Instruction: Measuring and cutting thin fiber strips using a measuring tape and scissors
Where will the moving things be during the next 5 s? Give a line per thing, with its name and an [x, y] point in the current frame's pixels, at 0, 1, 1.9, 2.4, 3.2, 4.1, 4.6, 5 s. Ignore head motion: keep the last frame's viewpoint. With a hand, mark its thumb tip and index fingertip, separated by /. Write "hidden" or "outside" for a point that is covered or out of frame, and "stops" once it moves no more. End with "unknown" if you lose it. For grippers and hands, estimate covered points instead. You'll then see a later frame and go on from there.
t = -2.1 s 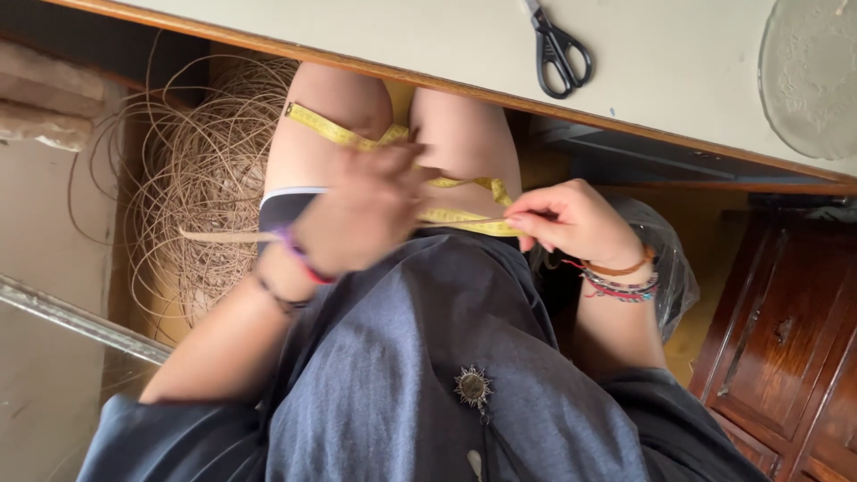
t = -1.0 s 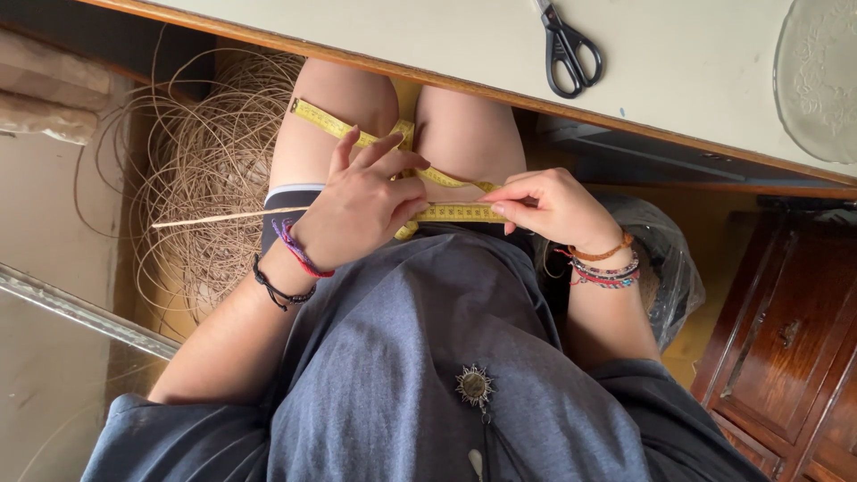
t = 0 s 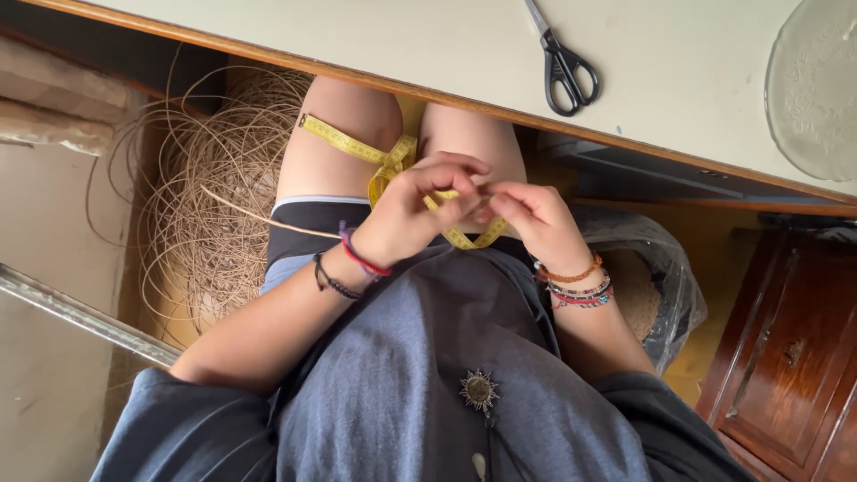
yellow measuring tape: [431, 204] [407, 201] stops
bunch of thin tan fiber strips: [335, 236] [450, 254] [431, 162] [415, 174] [420, 181] [465, 194] [452, 193] [411, 146]
left hand: [479, 200]/[477, 204] [507, 220]/[516, 193] [328, 107]/[321, 102] [371, 193]/[400, 173] [380, 176]/[363, 191] [458, 200]/[459, 196] [435, 194]/[440, 196] [359, 148]/[368, 116]
right hand: [489, 196]/[477, 192] [503, 210]/[498, 212] [567, 222]/[556, 225] [602, 252]/[577, 255] [556, 204]/[553, 204] [559, 180]/[531, 194] [522, 198]/[516, 198] [526, 178]/[521, 178]

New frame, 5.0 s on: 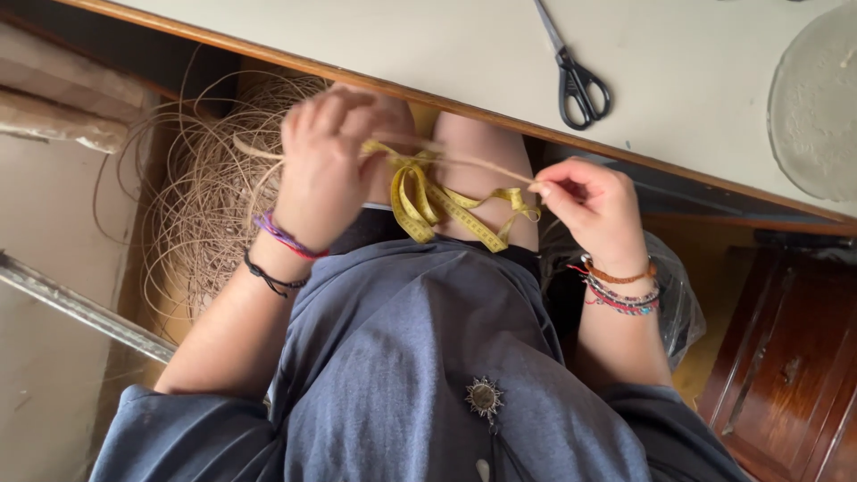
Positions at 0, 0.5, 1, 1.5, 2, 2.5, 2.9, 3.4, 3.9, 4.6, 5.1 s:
yellow measuring tape: [426, 195] [426, 195] [490, 226] [496, 226] [489, 237] [486, 225] [464, 196] [463, 197] [493, 211] [493, 218] [496, 222]
bunch of thin tan fiber strips: [428, 151] [415, 120] [430, 136] [424, 130] [420, 131] [420, 135] [395, 134] [381, 147] [383, 139] [380, 177] [372, 174]
left hand: [379, 152]/[390, 121] [376, 145]/[370, 143] [474, 234]/[470, 210] [503, 207]/[494, 193] [494, 196]/[494, 195] [485, 183]/[477, 193] [404, 134]/[401, 148] [320, 105]/[274, 115] [486, 193]/[481, 187] [498, 214]/[490, 186] [476, 212]/[462, 204]
right hand: [540, 185]/[535, 185] [535, 182]/[531, 178] [528, 198]/[526, 193] [517, 190]/[516, 189] [506, 187]/[505, 183] [494, 205]/[487, 186] [527, 221]/[511, 219] [539, 215]/[530, 218] [518, 211]/[509, 207] [513, 220]/[510, 229] [525, 223]/[512, 220]

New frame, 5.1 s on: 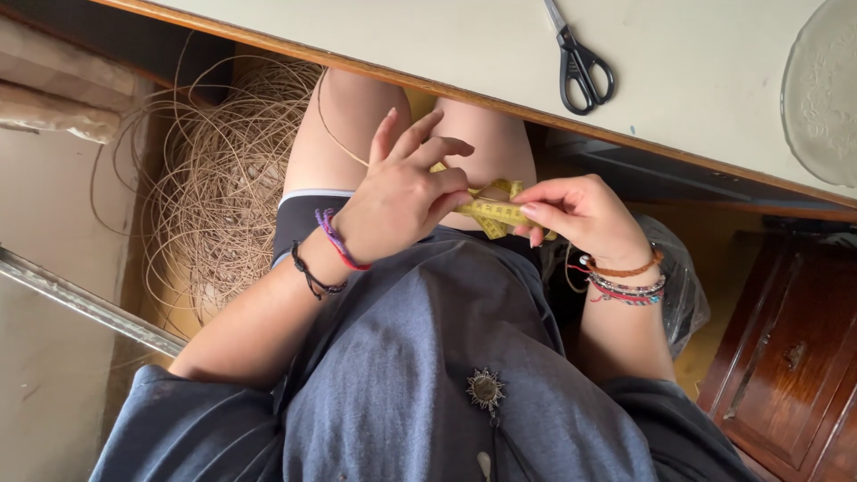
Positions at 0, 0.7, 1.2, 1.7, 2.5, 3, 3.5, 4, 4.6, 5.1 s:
black-handled scissors: [569, 47] [569, 47] [569, 47] [564, 34] [564, 127] [511, 207] [493, 188] [500, 190] [563, 52] [565, 52]
yellow measuring tape: [493, 212] [486, 212] [479, 206] [492, 189] stops
bunch of thin tan fiber strips: [364, 163] [363, 164] [464, 189] [458, 145] [458, 128] [465, 145] [466, 171] [467, 161] [486, 165] [498, 121]
left hand: [472, 203]/[458, 194] [468, 202]/[455, 189] [462, 192]/[456, 191] [464, 147]/[466, 145] [459, 129]/[466, 132] [471, 144]/[477, 153] [474, 174]/[474, 181] [474, 170]/[469, 200] [502, 172]/[496, 189] [515, 126]/[519, 125]
right hand: [523, 212]/[510, 209] [507, 211]/[495, 209] [491, 189]/[477, 181] [578, 96]/[593, 53] [549, 171]/[568, 133] [504, 263]/[495, 208] [476, 242]/[485, 211] [482, 238]/[490, 217] [582, 86]/[584, 56] [566, 138]/[555, 137]

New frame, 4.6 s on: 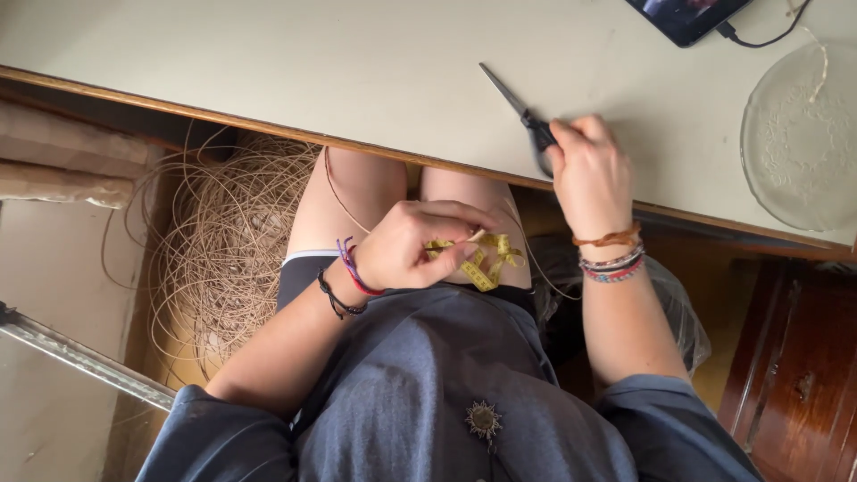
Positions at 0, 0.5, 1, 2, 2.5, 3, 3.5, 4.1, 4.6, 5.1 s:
bunch of thin tan fiber strips: [462, 241] [471, 202] [451, 230] [389, 254] [401, 183] [451, 248] [379, 265] [380, 268] [362, 268] [434, 262]
left hand: [476, 248]/[473, 261] [485, 207]/[490, 203] [469, 227]/[455, 249] [519, 282]/[522, 218] [335, 185]/[320, 196] [443, 256]/[455, 234] [500, 271]/[492, 257] [500, 269]/[506, 253] [491, 301]/[475, 239] [477, 308]/[447, 229]
right hand: [554, 152]/[553, 126] [538, 206]/[529, 204] [470, 248]/[464, 251] [514, 273]/[505, 269] [624, 241]/[615, 249] [570, 258]/[561, 261] [510, 263]/[523, 274] [506, 269]/[505, 272] [496, 279]/[497, 277] [509, 271]/[506, 271]

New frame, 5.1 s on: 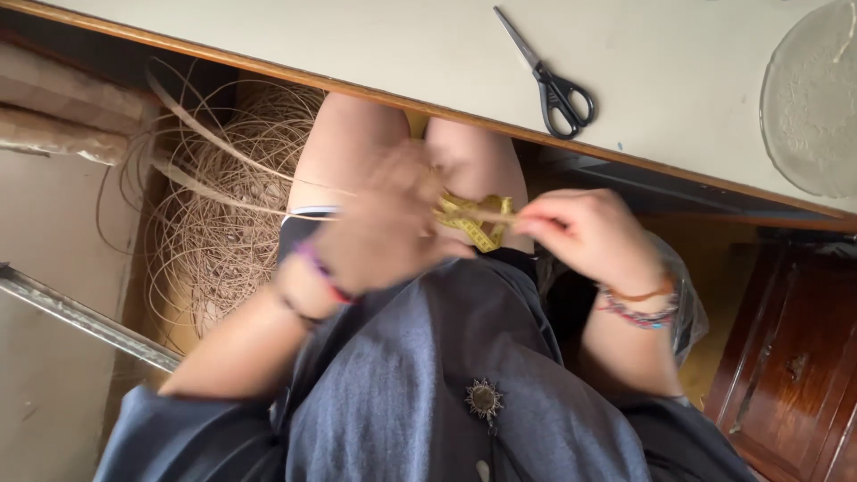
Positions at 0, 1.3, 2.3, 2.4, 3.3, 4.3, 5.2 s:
black-handled scissors: [545, 78] [545, 78] [545, 78] [545, 78] [545, 78] [512, 240] [508, 204]
bunch of thin tan fiber strips: [442, 212] [448, 207] [446, 221] [372, 233] [355, 222] [406, 177] [432, 190]
left hand: [484, 258]/[456, 177] [429, 220]/[421, 218] [485, 241]/[478, 171] [491, 238]/[476, 214] [452, 208]/[447, 208] [415, 183]/[418, 208] [449, 196]/[445, 221]
right hand: [518, 222]/[515, 223] [528, 214]/[525, 218] [489, 225]/[489, 226] [494, 223]/[491, 224] [518, 163]/[510, 154] [513, 287]/[499, 252] [486, 235]/[492, 221]

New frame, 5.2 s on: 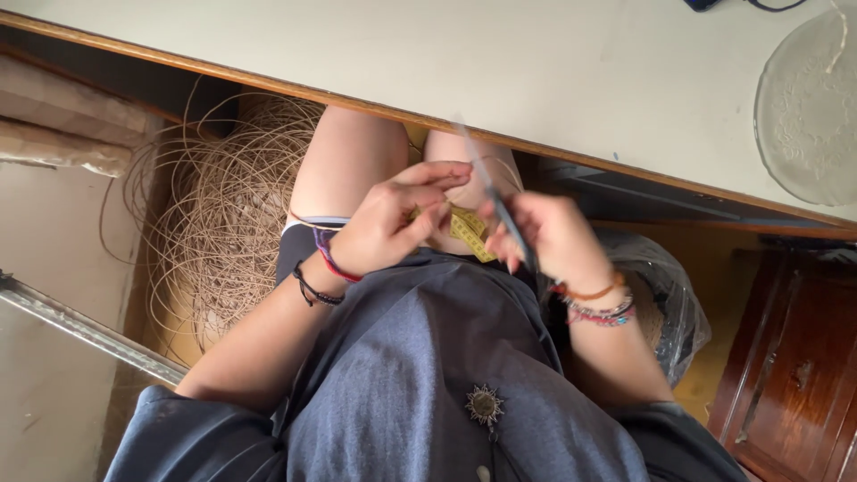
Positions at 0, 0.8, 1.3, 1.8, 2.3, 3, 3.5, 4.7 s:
black-handled scissors: [503, 214] [518, 94] stops
bunch of thin tan fiber strips: [428, 201] [444, 204] [424, 147] [451, 154] [438, 163] [381, 225] [417, 160] [429, 163]
left hand: [445, 207]/[442, 232] [450, 205]/[450, 226] [424, 150]/[456, 155] [450, 158]/[476, 155] [431, 143]/[436, 148] [527, 245]/[539, 174] [361, 165]/[350, 176] [363, 173]/[353, 174]
right hand: [483, 244]/[489, 231] [515, 129]/[512, 106] [471, 172]/[449, 171] [450, 184]/[433, 196] [490, 200]/[483, 204] [526, 216]/[541, 233] [639, 222]/[632, 233] [669, 220]/[663, 237]

